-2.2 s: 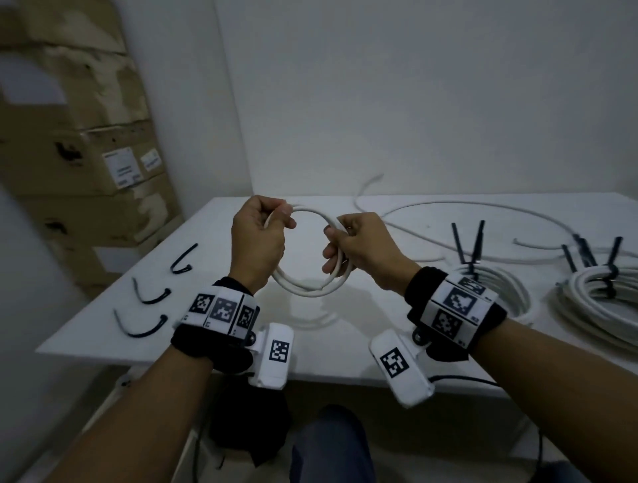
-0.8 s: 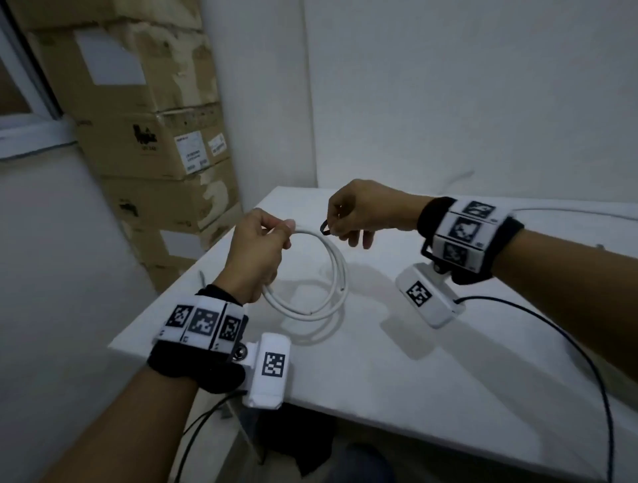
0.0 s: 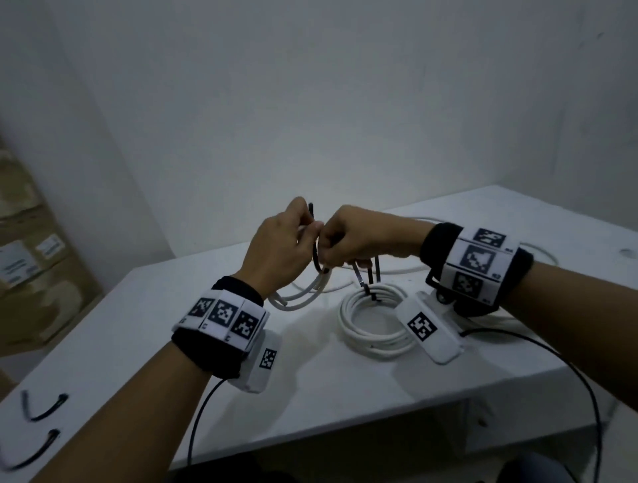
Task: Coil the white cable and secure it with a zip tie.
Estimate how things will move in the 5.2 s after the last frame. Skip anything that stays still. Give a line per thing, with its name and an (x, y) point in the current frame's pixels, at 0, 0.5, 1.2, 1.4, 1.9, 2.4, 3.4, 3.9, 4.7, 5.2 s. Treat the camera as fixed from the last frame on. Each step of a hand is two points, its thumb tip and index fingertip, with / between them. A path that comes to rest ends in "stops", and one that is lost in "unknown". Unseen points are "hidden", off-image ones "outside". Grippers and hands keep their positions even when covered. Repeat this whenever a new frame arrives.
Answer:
white cable: (301, 277) (298, 287) (300, 296) (298, 297) (295, 297) (294, 299) (300, 306) (307, 304) (319, 299) (323, 296)
black zip tie: (315, 244) (318, 253) (295, 233) (296, 239) (306, 247) (313, 252) (317, 261) (300, 246) (306, 216) (296, 211)
left hand: (319, 220)/(305, 226) (300, 221)/(290, 227) (293, 232)/(303, 236) (296, 233)/(304, 230) (298, 240)/(301, 237) (301, 251)/(301, 249) (306, 255)/(310, 255) (312, 241)/(313, 236) (309, 247)/(308, 250) (304, 245)/(302, 250)
right hand: (328, 259)/(332, 266) (320, 241)/(318, 242) (310, 267)/(307, 267) (309, 277)/(305, 277) (321, 235)/(319, 223) (321, 239)/(317, 230) (318, 251)/(310, 247) (305, 231)/(308, 235) (308, 212)/(310, 219) (310, 214)/(309, 221)

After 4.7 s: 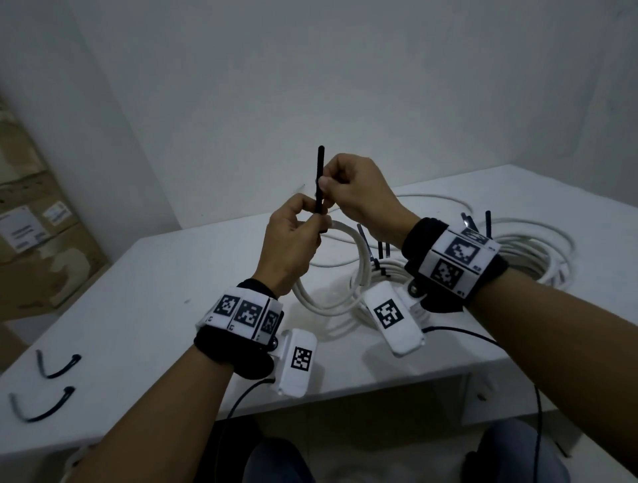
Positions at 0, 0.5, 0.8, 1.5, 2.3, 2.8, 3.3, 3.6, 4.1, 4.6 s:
white cable: (332, 269) (336, 266) (352, 255) (383, 271) (381, 280) stops
black zip tie: (320, 184) (310, 179) (311, 180) (366, 221) (367, 231) stops
white cable: (346, 228) (346, 228) (346, 228) (346, 228) (346, 228) (346, 228) (346, 228) (365, 199) (340, 55) (307, 62)
left hand: (322, 217)/(322, 219) (318, 214)/(315, 219) (331, 205)/(331, 213) (368, 276)/(358, 264) (336, 206)/(331, 206) (346, 240)/(348, 233) (352, 259)/(345, 251) (354, 217)/(349, 187) (303, 78)/(311, 101) (299, 66)/(293, 83)
right hand: (323, 181)/(325, 186) (325, 181)/(323, 189) (363, 219)/(355, 229) (415, 260)/(414, 260) (425, 207)/(423, 208) (427, 227)/(430, 219) (411, 254)/(413, 246) (403, 202)/(400, 205) (420, 109)/(428, 118) (378, 103)/(391, 125)

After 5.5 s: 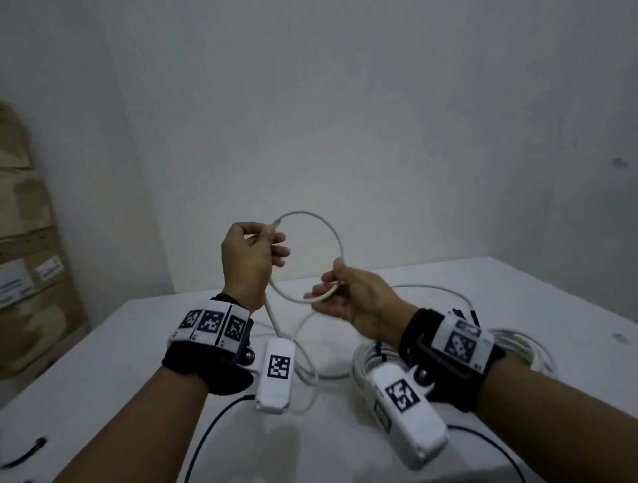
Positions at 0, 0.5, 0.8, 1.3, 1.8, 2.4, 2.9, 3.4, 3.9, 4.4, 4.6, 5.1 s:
white cable: (304, 261) (312, 308) (306, 294) (308, 292) (303, 303) (278, 298) (259, 310) (299, 330) (316, 332) (323, 331) (323, 331) (321, 324)
left hand: (267, 225)/(267, 230) (302, 255)/(299, 264) (270, 255)/(274, 265) (274, 278)/(290, 270) (275, 268)/(288, 264) (245, 259)/(258, 255) (222, 278)/(232, 273) (266, 284)/(278, 283) (292, 284)/(291, 289) (302, 286)/(303, 288) (302, 283)/(300, 285) (300, 274)/(304, 288)
right hand: (331, 262)/(322, 283) (295, 258)/(298, 260) (316, 249)/(321, 263) (325, 249)/(325, 265) (316, 264)/(315, 270) (320, 312)/(328, 338) (347, 297)/(359, 281) (327, 297)/(316, 281) (333, 285)/(318, 280) (329, 281)/(317, 273) (331, 280)/(319, 275) (320, 270)/(310, 269)

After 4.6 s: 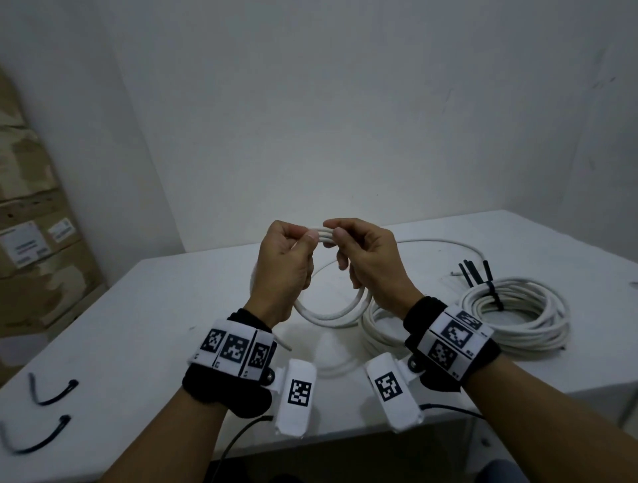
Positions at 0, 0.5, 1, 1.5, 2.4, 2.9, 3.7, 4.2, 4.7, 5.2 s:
white cable: (331, 277) (328, 269) (255, 232) (260, 239) (304, 258) (304, 293) (200, 334) (56, 395) outside (104, 347)
black zip tie: (34, 448) (34, 448) (34, 448) (34, 448) (34, 448) (34, 448) (34, 448) (36, 448) (39, 447) (163, 355)
left hand: (309, 232)/(306, 234) (306, 223)/(311, 237) (212, 208)/(212, 209) (219, 227)/(220, 232) (270, 235)/(273, 238) (277, 259)/(273, 264) (156, 305)/(174, 318) outside outside (72, 299)/(73, 316)
right hand: (338, 228)/(326, 224) (327, 218)/(317, 217) (331, 258)/(332, 272) (337, 261)/(320, 251) (338, 242)/(331, 248) (314, 266)/(325, 242) (209, 295)/(208, 312) (111, 332)/(110, 347) (78, 426)/(74, 423) (211, 340)/(209, 348)

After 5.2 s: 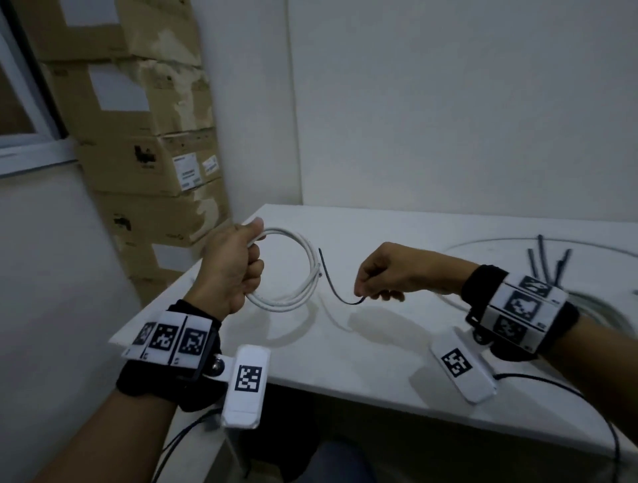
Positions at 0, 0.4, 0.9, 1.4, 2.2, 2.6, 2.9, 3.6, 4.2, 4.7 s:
white cable: (280, 269) (425, 257) (474, 293) (455, 289) (470, 276) (473, 284) (476, 290) (482, 305) (497, 313) (515, 305)
black zip tie: (334, 290) (476, 285) (484, 231) (488, 266) (497, 266) (502, 269) (498, 273) (504, 260) (501, 272) (526, 210)
left hand: (262, 219)/(263, 235) (416, 204)/(415, 221) (462, 239)/(474, 232) (468, 246)/(481, 235) (485, 248)/(488, 244) (501, 253)/(499, 250) (501, 257)/(506, 253) (495, 246)/(510, 256) (519, 254)/(525, 232) (518, 241)/(523, 254)
right hand: (368, 289)/(365, 296) (507, 284)/(509, 292) (527, 249)/(516, 250) (499, 243)/(510, 245) (502, 250)/(508, 247) (509, 251)/(510, 249) (503, 258)/(506, 257) (521, 234)/(522, 238) (501, 242)/(508, 252) (527, 205)/(528, 209)

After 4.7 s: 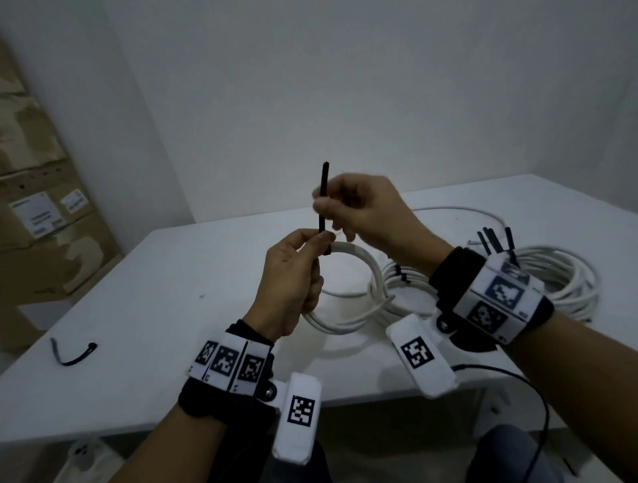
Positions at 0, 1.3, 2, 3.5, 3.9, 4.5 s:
white cable: (343, 288) (357, 277) (414, 276) (412, 286) stops
black zip tie: (323, 204) (316, 216) (390, 226) stops
white cable: (424, 208) (424, 208) (424, 208) (424, 208) (393, 203) (383, 199)
left hand: (324, 233)/(331, 244) (322, 241)/(333, 250) (390, 247)/(389, 255) (355, 265)/(346, 268) (352, 225)/(347, 235) (372, 169)/(365, 177)
right hand: (316, 201)/(319, 205) (395, 268)/(391, 255) (452, 270)/(467, 280) unknown

